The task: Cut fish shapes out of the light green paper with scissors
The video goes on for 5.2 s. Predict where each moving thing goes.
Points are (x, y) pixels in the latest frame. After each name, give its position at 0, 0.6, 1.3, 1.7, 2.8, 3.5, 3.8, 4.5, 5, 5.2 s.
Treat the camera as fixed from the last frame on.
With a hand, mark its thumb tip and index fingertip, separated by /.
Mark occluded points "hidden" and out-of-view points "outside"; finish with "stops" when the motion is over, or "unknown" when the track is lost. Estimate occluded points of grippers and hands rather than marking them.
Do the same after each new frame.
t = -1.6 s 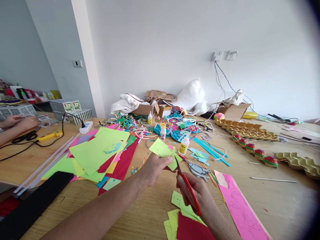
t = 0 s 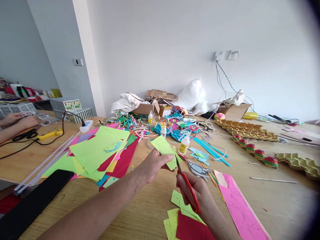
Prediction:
light green paper with fish outline: (165, 151) (165, 152) (165, 152) (165, 152) (165, 152) (165, 153) (165, 153) (170, 157) stops
left hand: (177, 156)/(177, 160) (176, 158)/(177, 160) (175, 158)/(175, 158) (175, 159)/(173, 157) (174, 158)/(172, 155) (175, 156)/(173, 154) (174, 155)/(170, 157) (178, 159)/(174, 161) (178, 159)/(178, 163) (178, 160)/(177, 163)

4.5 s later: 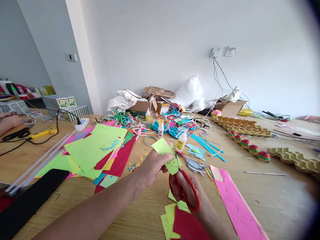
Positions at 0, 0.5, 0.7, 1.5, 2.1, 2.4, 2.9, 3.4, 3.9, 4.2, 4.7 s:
left hand: (175, 155)/(171, 158) (175, 156)/(174, 160) (175, 156)/(173, 160) (176, 158)/(176, 164) (177, 158)/(175, 167) (178, 157)/(175, 165) (176, 156)/(174, 163) (177, 157)/(176, 163) (177, 157)/(176, 162) (176, 157)/(174, 163) (174, 157)/(173, 159)
right hand: (174, 170)/(172, 186) (176, 169)/(174, 188) (177, 169)/(173, 186) (176, 168)/(176, 189) (177, 169)/(175, 185) (177, 170)/(176, 189) (177, 169)/(176, 191) (177, 169)/(176, 191) (177, 170)/(178, 193) (176, 170)/(178, 192) (175, 171)/(175, 190)

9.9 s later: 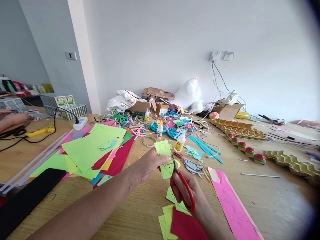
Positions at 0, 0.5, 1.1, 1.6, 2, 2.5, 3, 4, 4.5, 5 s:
left hand: (175, 159)/(174, 160) (174, 157)/(174, 158) (170, 158)/(167, 158) (167, 160)/(165, 158) (167, 162)/(166, 159) (167, 162)/(165, 159) (171, 157)/(169, 159) (174, 158)/(173, 160) stops

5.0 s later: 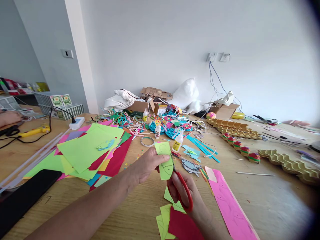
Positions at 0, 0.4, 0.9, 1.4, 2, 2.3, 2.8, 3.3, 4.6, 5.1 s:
light green paper with fish outline: (165, 160) (164, 160) (164, 160) (165, 162) (166, 164) (165, 163) (165, 163) (165, 164) (158, 162) (159, 163)

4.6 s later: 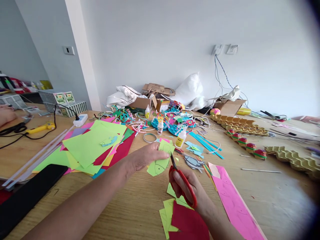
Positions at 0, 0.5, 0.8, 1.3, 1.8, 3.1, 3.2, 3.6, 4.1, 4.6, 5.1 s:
left hand: (171, 156)/(170, 158) (172, 157)/(171, 158) (170, 159)/(169, 159) (166, 163)/(162, 164) (166, 161)/(167, 163) (163, 160)/(165, 163) (163, 160)/(165, 163) (163, 162)/(167, 164) (164, 162)/(168, 164) (166, 159)/(170, 159) (174, 156)/(175, 156)
right hand: (171, 171)/(176, 187) (171, 170)/(176, 188) (170, 171)/(175, 187) (167, 176)/(176, 190) (167, 174)/(175, 188) (165, 176)/(175, 188) (165, 176)/(174, 188) (166, 175)/(173, 187) (166, 176)/(176, 187) (165, 173)/(172, 185) (172, 169)/(172, 183)

